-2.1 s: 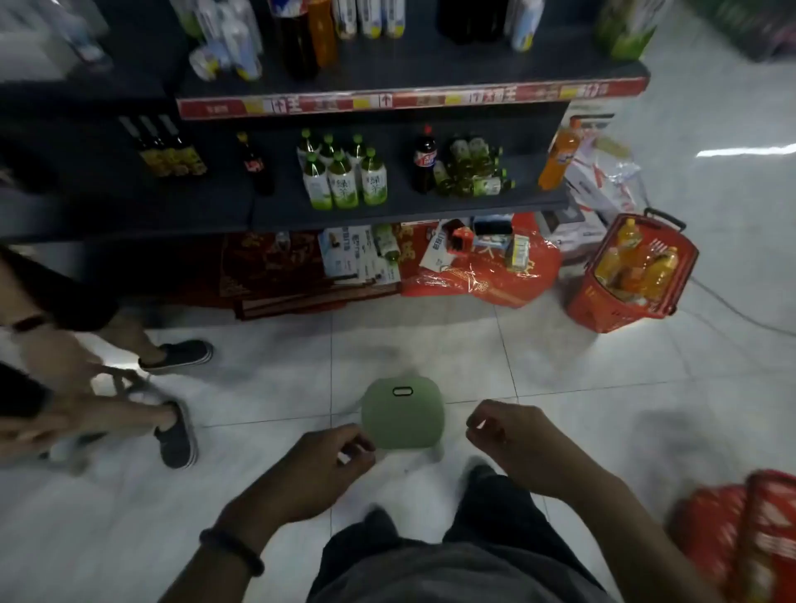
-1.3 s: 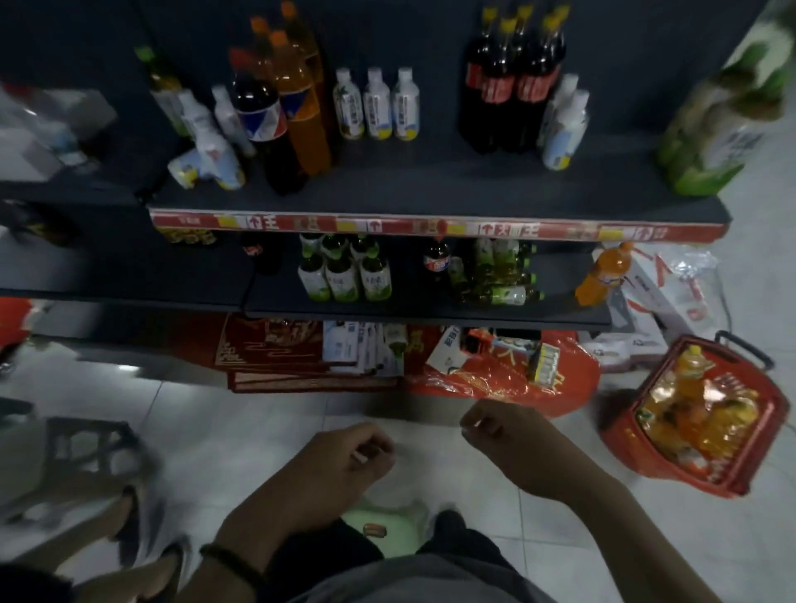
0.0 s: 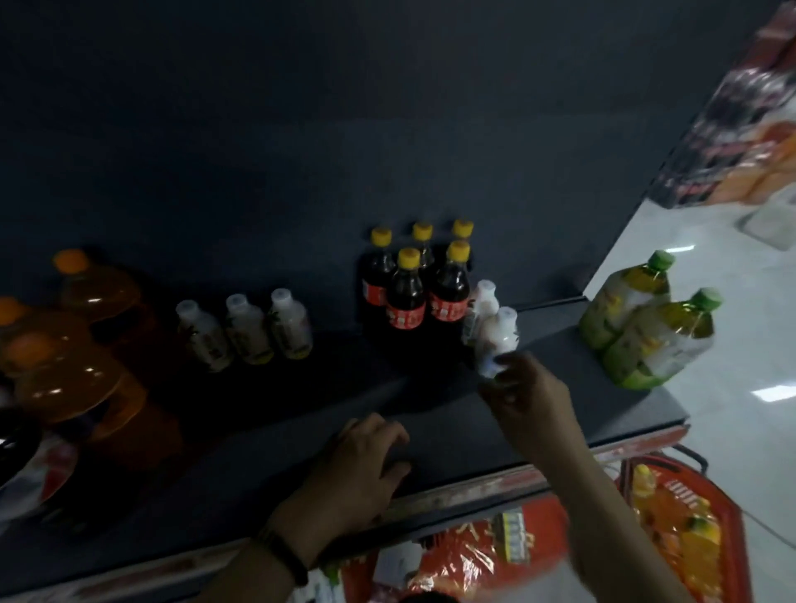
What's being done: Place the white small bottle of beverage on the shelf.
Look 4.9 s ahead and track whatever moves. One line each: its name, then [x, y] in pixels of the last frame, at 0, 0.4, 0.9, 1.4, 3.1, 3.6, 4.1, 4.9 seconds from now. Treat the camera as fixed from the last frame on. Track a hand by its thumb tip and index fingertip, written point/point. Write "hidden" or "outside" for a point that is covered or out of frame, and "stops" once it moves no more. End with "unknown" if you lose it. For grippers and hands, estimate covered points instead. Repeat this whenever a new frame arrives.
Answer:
small white coconut drink bottle: [496, 341] [492, 339] [438, 384] [408, 388] [225, 373] [189, 366] [189, 374] [189, 374]
small white coconut drink bottle: [479, 311] [479, 311] [479, 311] [479, 315] [267, 358] [242, 369] [241, 362] [241, 362]
left hand: [408, 459]/[405, 442] [435, 450]/[428, 431] [464, 423]/[435, 387] [422, 417]/[390, 364] [240, 399]/[190, 378] [240, 412]/[183, 369] [246, 418]/[174, 384] [36, 601]/outside
right hand: [482, 392]/[495, 372] [477, 352]/[499, 319] [431, 377]/[445, 374] [478, 338]/[493, 307] [261, 374]/[282, 354] [264, 384]/[265, 370] [271, 389]/[274, 382] [121, 533]/[121, 537]

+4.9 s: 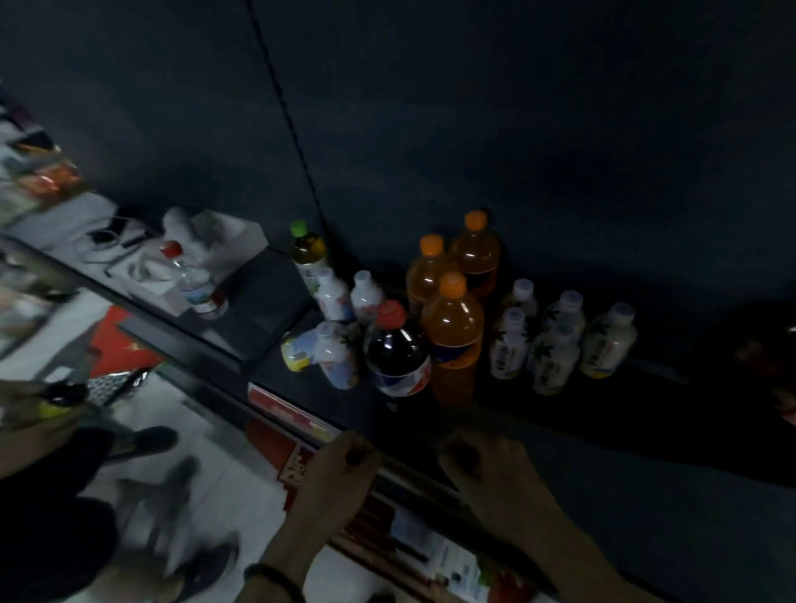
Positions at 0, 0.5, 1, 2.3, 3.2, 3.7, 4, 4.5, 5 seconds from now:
small white coconut drink bottle: [301, 349] [300, 345] [309, 351] [251, 401] [516, 420] [517, 407] [515, 402] [509, 397] [499, 379]
small white coconut drink bottle: [336, 356] [335, 356] [336, 354] [294, 421] [602, 431] [600, 378] stops
left hand: [375, 456]/[370, 467] [289, 379]/[287, 338] [298, 375]/[304, 335] [252, 410]/[263, 388] [527, 446]/[506, 413] [529, 430]/[496, 402] [529, 427]/[485, 410] [476, 456]/[480, 408] [465, 454]/[470, 393]
right hand: [442, 453]/[440, 455] [312, 399]/[358, 349] [296, 374]/[357, 338] [272, 439]/[306, 401] [578, 449]/[623, 429] [583, 403]/[623, 369] [590, 400]/[640, 384] [500, 419]/[525, 391] [495, 399]/[512, 378]

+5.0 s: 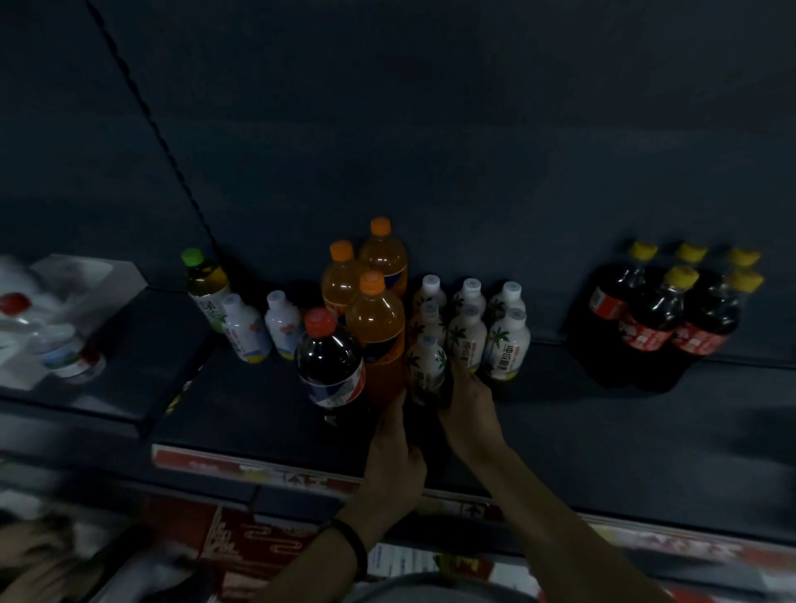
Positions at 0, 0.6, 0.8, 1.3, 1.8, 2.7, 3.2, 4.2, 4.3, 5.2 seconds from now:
small white coconut drink bottle: [284, 323] [284, 323] [284, 323] [278, 320] [270, 322] [134, 419] [107, 434] [365, 416] [393, 418] [450, 403]
small white coconut drink bottle: [245, 328] [245, 328] [245, 328] [245, 328] [245, 328] [242, 327] [236, 353] [463, 382] [479, 377] [466, 371]
left hand: [409, 445]/[402, 387] [354, 470]/[358, 476] [265, 435]/[263, 446] [239, 449]/[244, 408] [236, 452]/[240, 407] [142, 426]/[146, 409] [115, 435]/[116, 419] [380, 454]/[364, 405] [408, 453]/[388, 402] [467, 440]/[450, 415]
right hand: [426, 387]/[436, 364] [413, 409]/[420, 405] [297, 467]/[303, 470] [257, 342]/[301, 321] [249, 311]/[267, 326] [219, 341]/[245, 318] [204, 366]/[222, 338] [437, 395]/[465, 368] [458, 398]/[481, 367] [501, 376]/[503, 377]

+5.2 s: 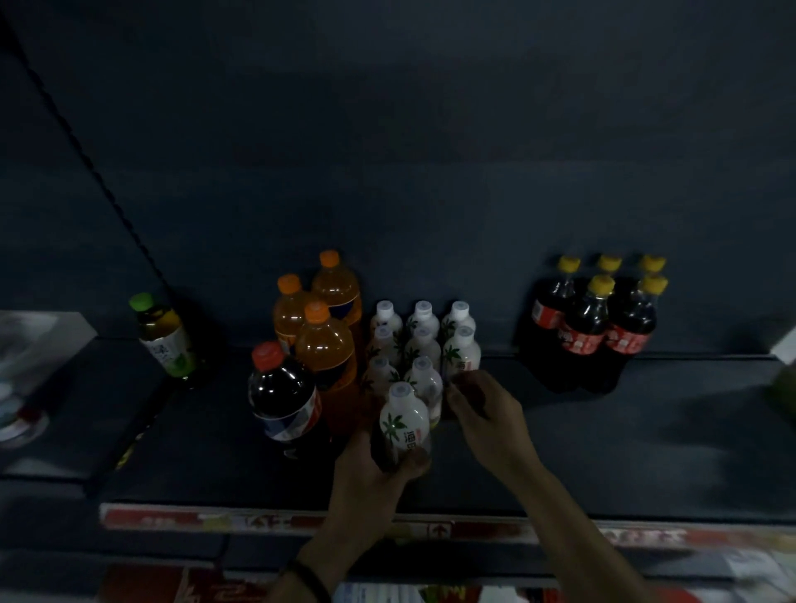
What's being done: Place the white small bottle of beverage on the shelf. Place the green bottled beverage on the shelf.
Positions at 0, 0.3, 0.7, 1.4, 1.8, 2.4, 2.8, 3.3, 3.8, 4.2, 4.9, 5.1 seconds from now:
small white coconut drink bottle: [404, 423] [451, 403] [472, 399] [463, 391] stops
green tea bottle with green cap: hidden hidden hidden hidden hidden hidden hidden hidden hidden [547, 501] [598, 559] outside
green tea bottle with green cap: hidden hidden hidden hidden hidden hidden hidden hidden [587, 508] [584, 497] [633, 585] outside
left hand: [422, 458]/[404, 435] [460, 420]/[445, 390] [452, 461]/[421, 394] [457, 489]/[418, 402] [423, 475]/[418, 428] [291, 471]/[278, 462] [337, 559]/[323, 544] outside [575, 570]/[570, 529] [549, 496]/[528, 486] [603, 591]/[587, 579] outside
right hand: [450, 391]/[452, 392] [447, 437]/[456, 393] [466, 422]/[479, 391] [452, 417]/[473, 390] [464, 409]/[495, 404] [301, 435]/[315, 401] [391, 523]/[397, 524] outside [611, 582]/[614, 540] [572, 503]/[589, 489] outside/[615, 591] outside

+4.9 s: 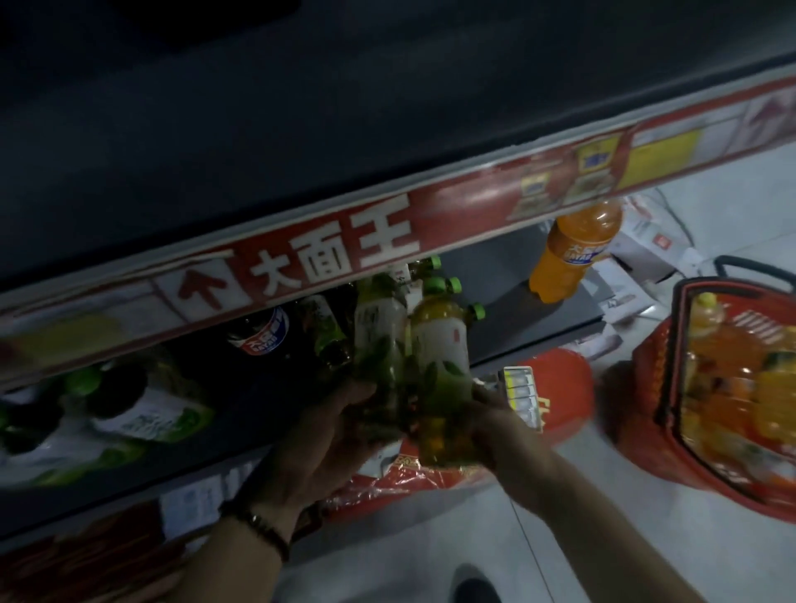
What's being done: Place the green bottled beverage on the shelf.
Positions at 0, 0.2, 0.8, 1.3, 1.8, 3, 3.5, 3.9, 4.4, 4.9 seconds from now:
green tea bottle with green cap: [379, 354] [368, 468] hidden hidden hidden hidden hidden hidden hidden hidden
green tea bottle with green cap: [442, 370] [466, 487] hidden hidden hidden outside outside outside stops
left hand: [391, 397]/[389, 386] [376, 579]/[388, 500] unknown
right hand: [448, 416]/[433, 386] [480, 600]/[446, 503] unknown

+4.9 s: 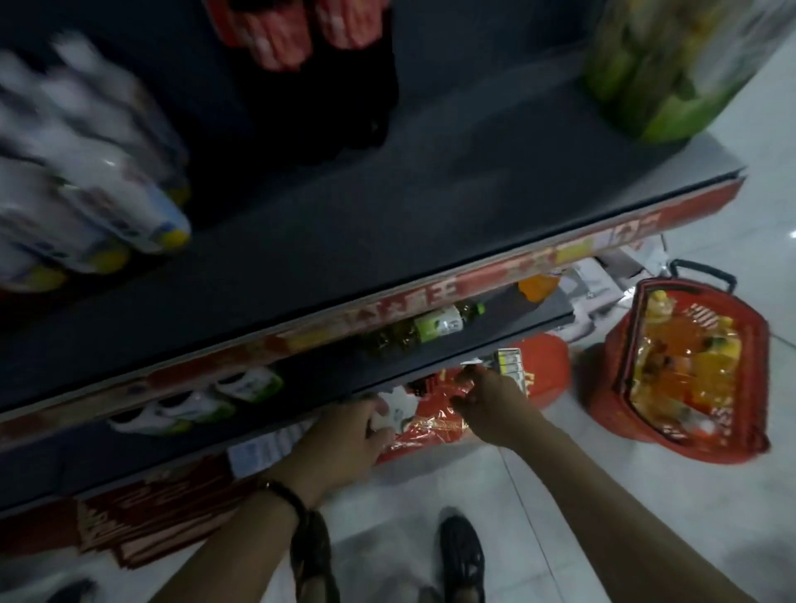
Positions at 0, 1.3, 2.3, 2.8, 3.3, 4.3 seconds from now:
green tea bottle with green cap: hidden [407, 380] [335, 436] [287, 503] outside outside
green tea bottle with green cap: hidden [365, 328] [380, 364] [335, 486] outside outside
left hand: [393, 427]/[387, 410] [411, 356]/[410, 355] [331, 402]/[339, 406] [277, 501]/[277, 465] outside outside
right hand: [454, 401]/[453, 382] [409, 390]/[419, 373] [372, 378]/[394, 354] [339, 506]/[351, 462] outside outside

